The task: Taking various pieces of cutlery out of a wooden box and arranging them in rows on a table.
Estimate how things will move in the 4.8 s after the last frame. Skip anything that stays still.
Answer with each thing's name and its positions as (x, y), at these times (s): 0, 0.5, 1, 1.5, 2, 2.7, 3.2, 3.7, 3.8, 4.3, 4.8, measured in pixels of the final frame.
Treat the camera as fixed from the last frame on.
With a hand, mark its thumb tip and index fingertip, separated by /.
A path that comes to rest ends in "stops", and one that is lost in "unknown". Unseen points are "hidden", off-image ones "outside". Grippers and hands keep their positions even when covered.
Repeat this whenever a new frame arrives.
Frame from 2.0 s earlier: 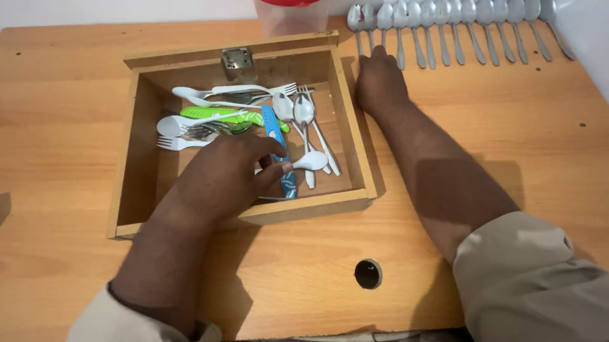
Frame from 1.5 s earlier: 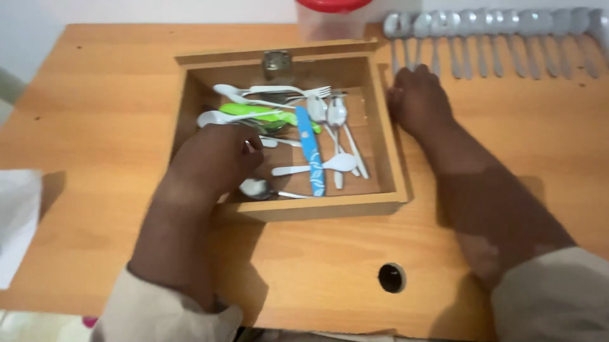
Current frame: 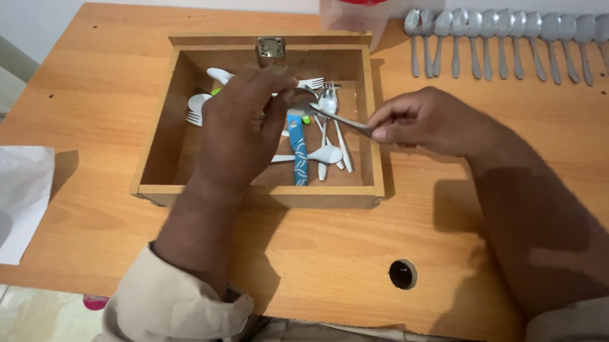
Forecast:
metal spoon: (328, 115) (416, 46) (410, 73) (410, 75) (406, 82) (396, 54) (398, 37) (397, 38) (397, 36) (397, 43) (397, 43)
left hand: (287, 95)/(290, 81) (317, 116)/(311, 89) (316, 134)/(314, 123) (314, 140)/(315, 131) (314, 139)/(313, 133) (308, 137)/(315, 125) (305, 143)/(312, 129) (310, 141)/(309, 135) (310, 140)/(310, 136) (308, 143)/(314, 131) (225, 122)/(239, 119)
right hand: (378, 141)/(372, 137) (414, 87)/(411, 85) (413, 107)/(409, 102) (409, 111)/(408, 103) (407, 110)/(407, 103) (393, 87)/(407, 72) (394, 76)/(396, 67) (391, 75)/(392, 56) (390, 78)/(390, 57) (389, 104)/(391, 85) (392, 116)/(390, 96)

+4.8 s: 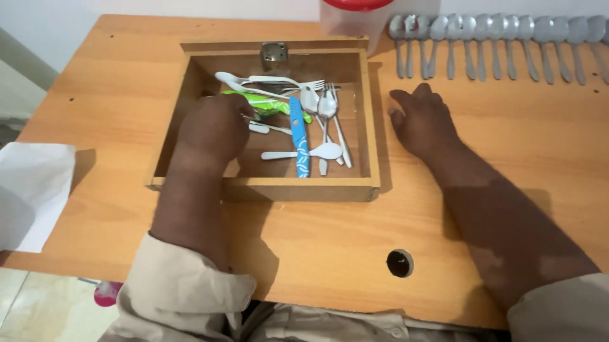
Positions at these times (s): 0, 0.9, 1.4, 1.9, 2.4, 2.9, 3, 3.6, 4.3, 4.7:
metal spoon: (325, 128) (325, 128) (328, 114) (320, 116) (333, 84) (395, 51) (409, 45) (398, 91) (392, 86) (386, 59)
blue patterned knife: (300, 137) (231, 139) (223, 141) stops
left hand: (237, 120)/(249, 117) (306, 141)/(305, 139) (323, 141)/(320, 139) (311, 126)/(304, 126) (335, 98)/(329, 98) (331, 137)/(330, 122) (320, 140)/(319, 128) (282, 143)/(290, 133) stops
right hand: (395, 115)/(393, 96) (398, 113)/(394, 100) (400, 113)/(395, 100) (395, 115)/(393, 102) (372, 109)/(368, 100) (393, 92)/(392, 86) (404, 81)/(404, 75) (403, 121)/(398, 112) (390, 127)/(390, 119) (389, 92)/(388, 94)

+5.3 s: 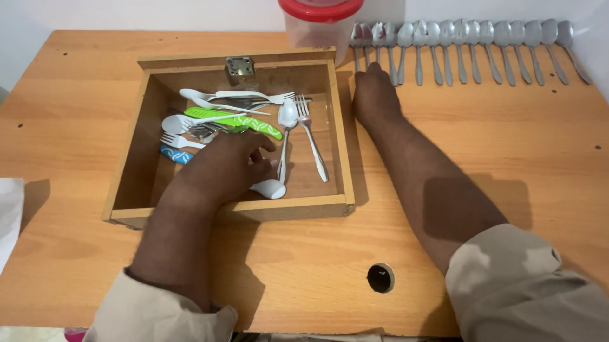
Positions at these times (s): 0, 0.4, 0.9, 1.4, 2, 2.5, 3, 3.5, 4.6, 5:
metal spoon: (285, 139) (285, 139) (288, 140) (290, 141) (280, 139) (359, 123) (413, 77) (393, 106) (358, 108) (359, 83)
left hand: (264, 165)/(271, 153) (264, 165)/(270, 154) (284, 178)/(278, 168) (274, 175)/(255, 166) (264, 158)/(250, 158) (327, 178)/(332, 183) (282, 155)/(284, 151) (275, 163)/(284, 153) (279, 172)/(286, 161) (284, 176)/(289, 165)
right hand: (362, 87)/(365, 85) (356, 85)/(361, 85) (358, 104)/(360, 94) (362, 128)/(357, 115) (365, 140)/(360, 132) (344, 156)/(342, 154) (406, 103)/(404, 100) (393, 137)/(394, 116) (364, 146)/(364, 143) (364, 119)/(365, 120)

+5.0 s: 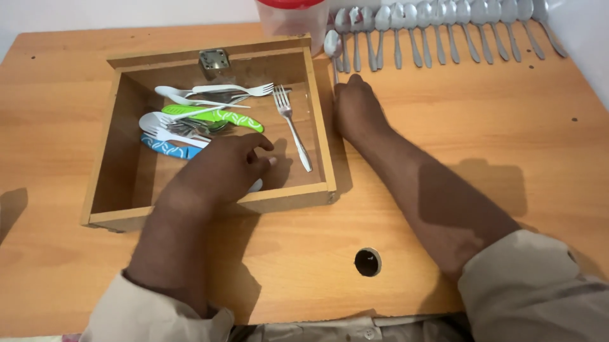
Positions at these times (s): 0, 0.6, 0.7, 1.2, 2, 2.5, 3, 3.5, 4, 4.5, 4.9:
wooden box: (211, 132) (211, 132) (211, 132) (211, 132) (211, 132) (211, 132) (211, 132) (211, 132) (211, 132) (211, 132) (206, 153)
metal spoon: (335, 66) (331, 37) (330, 37) (329, 39) (326, 41) (323, 41) (314, 54) stops
left hand: (264, 161)/(269, 151) (268, 163)/(271, 152) (269, 163)/(271, 152) (269, 165)/(271, 152) (269, 165)/(270, 153) (268, 163)/(270, 151) (268, 163)/(269, 151) (268, 163)/(270, 151) (268, 163)/(270, 153) (238, 156)/(239, 157) (297, 237)/(295, 216)
right hand: (342, 102)/(344, 103) (337, 70)/(337, 68) (343, 69)/(337, 64) (331, 71)/(343, 78) (339, 69)/(336, 68) (345, 74)/(339, 72) (345, 72)/(338, 70) (344, 74)/(337, 71) (337, 76)/(337, 69) (349, 95)/(352, 93) (350, 138)/(353, 135)

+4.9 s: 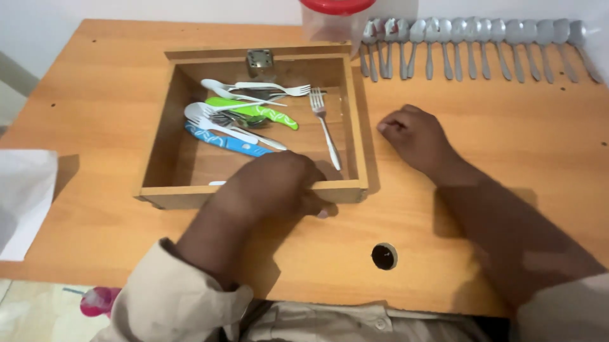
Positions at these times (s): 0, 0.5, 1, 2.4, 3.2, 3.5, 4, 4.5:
wooden box: (255, 125) (277, 152) (279, 139) (279, 139) (279, 139) (279, 139) (279, 139) (270, 146)
metal fork: hidden (302, 116) (302, 116) (302, 116) (332, 97) (347, 110) (383, 113) (500, 107)
white plastic spoon: (236, 96) (236, 96) (283, 109) (283, 129) stops
left hand: (327, 212)/(325, 195) (339, 242)/(328, 224) (251, 103)/(279, 92) (286, 119)/(276, 111) (299, 55)/(292, 50) (321, 68)/(310, 69) (351, 94)/(348, 79) (379, 244)/(391, 216)
right hand: (381, 130)/(384, 128) (401, 146)/(397, 118) (397, 142)/(394, 113) (396, 154)/(391, 139) (400, 145)/(391, 136) (380, 167)/(374, 145) (405, 148)/(398, 139) (515, 148)/(512, 144)

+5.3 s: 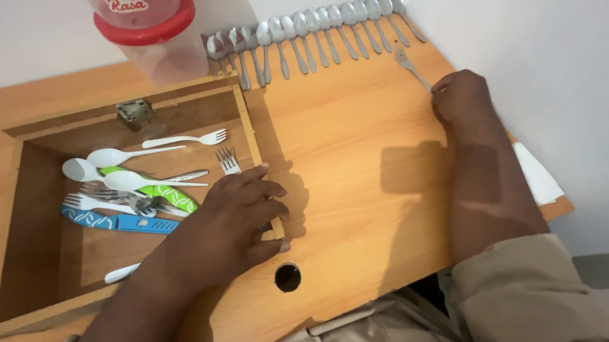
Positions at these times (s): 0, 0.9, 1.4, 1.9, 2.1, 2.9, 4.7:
wooden box: (138, 199) (142, 199) (142, 200) (141, 200) (139, 200) (134, 204) (167, 177)
metal fork: (417, 74) (448, 64) (448, 65) (449, 67) (448, 68) (441, 72) hidden
left hand: (283, 251)/(282, 220) (287, 249)/(286, 220) (286, 250)/(285, 221) (287, 251)/(285, 220) (286, 248)/(285, 219) (280, 250)/(279, 224) (70, 150)/(45, 140)
right hand: (445, 99)/(435, 98) (467, 96)/(478, 87) (469, 97)/(477, 90) (468, 100)/(480, 92) (475, 88)/(472, 84) (476, 76)/(467, 70) unknown

